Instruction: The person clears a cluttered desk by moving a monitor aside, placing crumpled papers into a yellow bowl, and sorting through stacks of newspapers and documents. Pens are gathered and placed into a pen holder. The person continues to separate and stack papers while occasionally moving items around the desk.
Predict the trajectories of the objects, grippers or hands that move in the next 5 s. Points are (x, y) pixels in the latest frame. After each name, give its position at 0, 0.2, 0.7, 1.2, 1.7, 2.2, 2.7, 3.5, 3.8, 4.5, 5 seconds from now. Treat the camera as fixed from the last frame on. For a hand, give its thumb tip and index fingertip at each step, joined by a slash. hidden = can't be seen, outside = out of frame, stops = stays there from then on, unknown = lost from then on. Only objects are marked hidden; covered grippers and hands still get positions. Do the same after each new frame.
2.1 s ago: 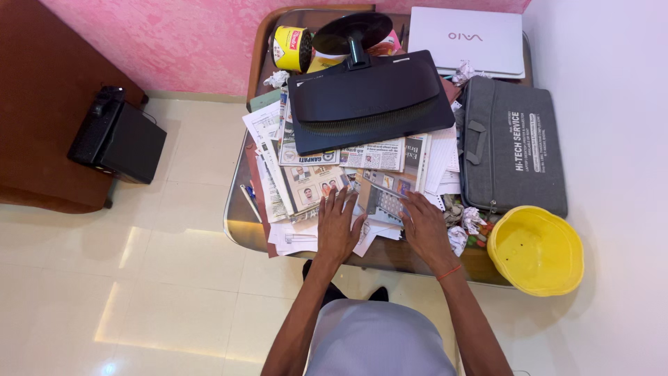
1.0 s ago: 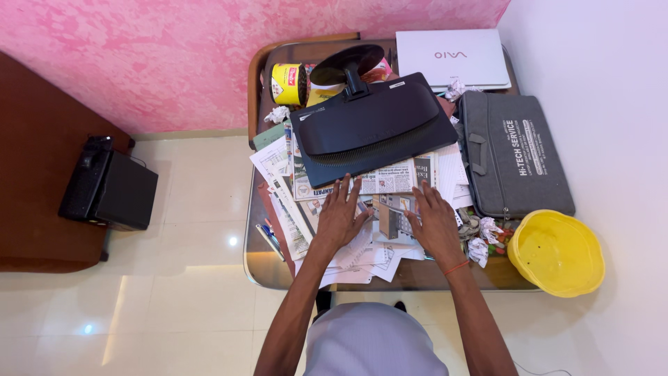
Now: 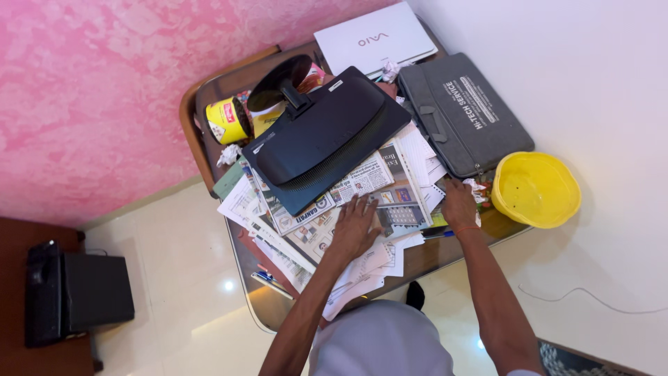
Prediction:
brownish crumpled paper: (456, 191) (458, 190) (461, 186) (479, 184) (506, 168) (506, 172) (474, 179) (540, 184) (558, 190) stops
white crumpled paper ball: (469, 217) (469, 217) (469, 217) (469, 217) (469, 217) (464, 197) (408, 180) (465, 170) (459, 159) (546, 175) (537, 177)
left hand: (381, 230)/(375, 199) (399, 227)/(396, 198) (463, 208)/(462, 173) (485, 199)/(475, 166) (487, 215)/(484, 199) (472, 202)/(467, 185) (406, 162)/(417, 167) (472, 167)/(467, 157) (469, 154)/(457, 147) (534, 176)/(517, 162) (475, 184)/(465, 167)
right hand: (450, 198)/(445, 182) (451, 196)/(445, 187) (462, 182)/(463, 178) (487, 179)/(475, 166) (505, 161)/(497, 164) (492, 174)/(490, 162) (467, 171)/(465, 170) (525, 188)/(540, 174) (555, 180)/(558, 164) (548, 185)/(555, 166) (513, 176)/(512, 162)

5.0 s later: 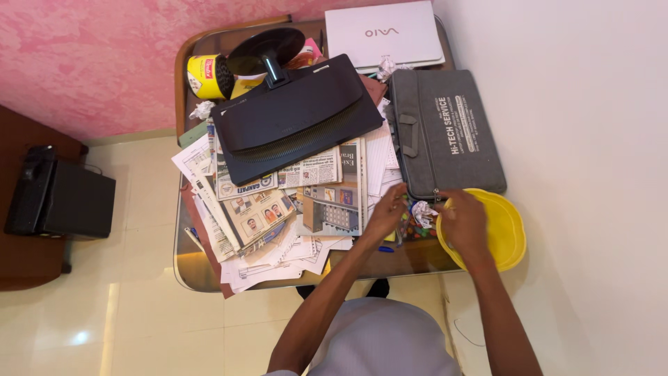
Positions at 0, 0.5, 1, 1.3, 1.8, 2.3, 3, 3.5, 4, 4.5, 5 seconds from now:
printed crumpled paper ball: (424, 214) (450, 217) (477, 220) (466, 237) (473, 237) stops
white crumpled paper ball: (201, 110) (201, 110) (201, 110) (201, 110) (201, 110) (201, 110) (220, 105) (186, 112) (254, 171) (444, 219) (497, 238)
left hand: (404, 206)/(404, 186) (384, 209)/(386, 193) (473, 224)/(469, 210) (461, 245)/(460, 230) (315, 202)/(314, 195) (219, 134)/(213, 125) (227, 124)/(234, 104) (206, 126)/(205, 108) (268, 175)/(282, 171) (390, 227)/(398, 215) (433, 243)/(438, 229)
right hand: (437, 209)/(442, 194) (403, 221)/(408, 196) (473, 226)/(485, 207) (463, 239)/(476, 219) (340, 203)/(340, 197) (237, 178)/(236, 174) (204, 149)/(204, 142) (196, 140)/(200, 109) (254, 177)/(258, 157) (444, 227)/(454, 216) (498, 245)/(508, 234)

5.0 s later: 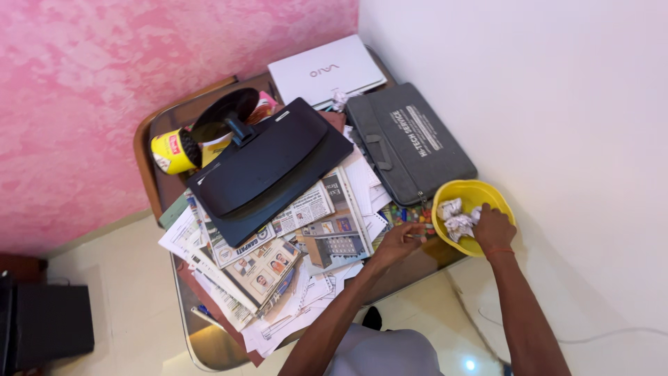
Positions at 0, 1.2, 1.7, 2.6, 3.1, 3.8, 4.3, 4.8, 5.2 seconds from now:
yellow and black pen holder: (175, 150) (175, 150) (175, 150) (184, 163) (161, 158) (132, 151) (141, 153) stops
left hand: (425, 240)/(425, 226) (235, 291)/(235, 284) (197, 247)/(198, 236) (189, 157)/(200, 147) (165, 167)/(179, 148) (163, 158)/(174, 151) (204, 219)/(232, 180) (204, 222)/(232, 181) (221, 177)/(223, 155)
right hand: (482, 221)/(486, 209) (239, 280)/(233, 273) (193, 253)/(193, 246) (179, 167)/(206, 170) (148, 176)/(158, 163) (189, 201)/(199, 195) (282, 222)/(295, 224) (295, 209)/(305, 217) (295, 210)/(304, 219)

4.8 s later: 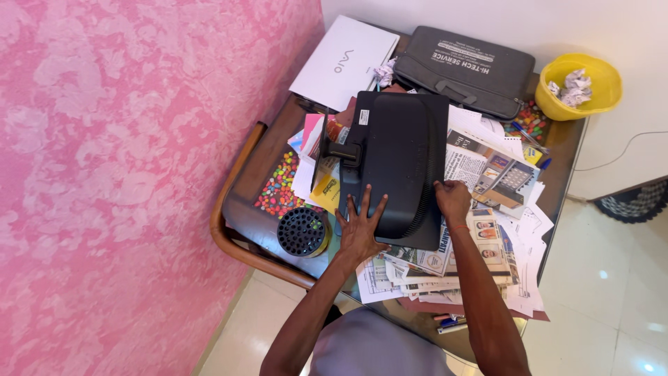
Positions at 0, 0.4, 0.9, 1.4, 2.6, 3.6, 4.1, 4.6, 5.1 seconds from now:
black computer monitor: (397, 167) (399, 166) (395, 170) (397, 163) (337, 128) (283, 134) (267, 131) (238, 133) (237, 132)
left hand: (389, 253)/(386, 195) (370, 201)/(344, 185) (380, 202)/(334, 192) (380, 197)/(336, 184) (308, 171)/(292, 168) (264, 185)/(286, 185) (258, 192)/(287, 192) (234, 218)/(205, 192) (245, 217)/(212, 197)
right hand: (437, 182)/(446, 184) (438, 182)/(448, 186) (438, 195)/(444, 197) (438, 183)/(443, 195) (374, 149)/(381, 118) (258, 156)/(260, 153) (223, 158)/(228, 150) (206, 161)/(210, 153) (204, 166)/(203, 156)

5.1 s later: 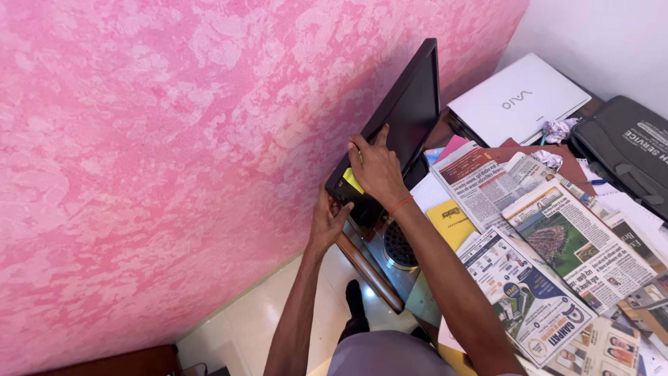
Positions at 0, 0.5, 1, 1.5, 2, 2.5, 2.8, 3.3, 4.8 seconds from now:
black computer monitor: (391, 131) (385, 131) (373, 135) (376, 135) (377, 133) (369, 137) (371, 136) (389, 143) (389, 143)
yellow and black pen holder: (402, 247) (402, 247) (402, 247) (402, 247) (402, 247) (402, 247) (402, 247) (388, 257) (410, 248)
left hand: (353, 204)/(336, 172) (356, 202)/(340, 183) (340, 194)/(334, 186) (328, 188)/(322, 179) (330, 187)/(309, 152) (312, 167)/(311, 151) (314, 166)/(315, 150) (400, 264)/(398, 231) outside
right hand: (351, 146)/(352, 135) (358, 169)/(361, 127) (356, 204)/(381, 183) (344, 196)/(366, 181) (323, 215)/(358, 182) (322, 224)/(352, 182) (323, 224)/(354, 181) (386, 264)/(404, 237) outside

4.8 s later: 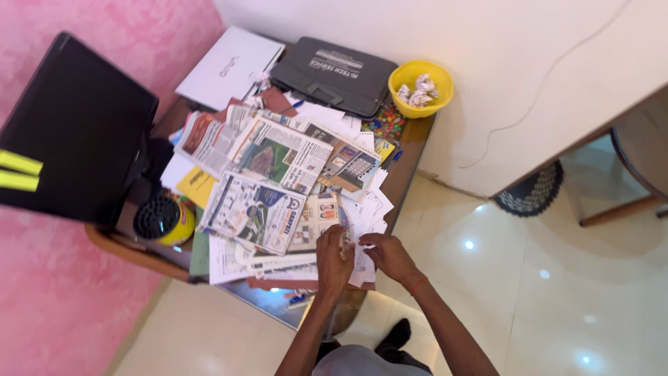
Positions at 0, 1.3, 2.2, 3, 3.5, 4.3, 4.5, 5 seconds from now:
blue-capped pen: (395, 159) (395, 159) (407, 129) (313, 194) (291, 248) (193, 283) (163, 271) (112, 210)
blue-capped pen: (384, 129) (384, 129) (381, 115) (314, 188) (299, 233) (208, 263) (194, 252) (136, 202)
left hand: (350, 247)/(343, 228) (395, 154)/(394, 155) (406, 131)/(403, 128) (307, 192)/(302, 186) (285, 247)/(278, 241) (186, 285)/(181, 281) (157, 273)/(152, 269) (103, 208)/(95, 199)
right hand: (365, 251)/(361, 241) (384, 128)/(387, 114) (387, 116)/(385, 113) (317, 188)/(291, 176) (297, 230)/(278, 221) (206, 262)/(198, 248) (192, 249)/(187, 237) (134, 197)/(132, 186)

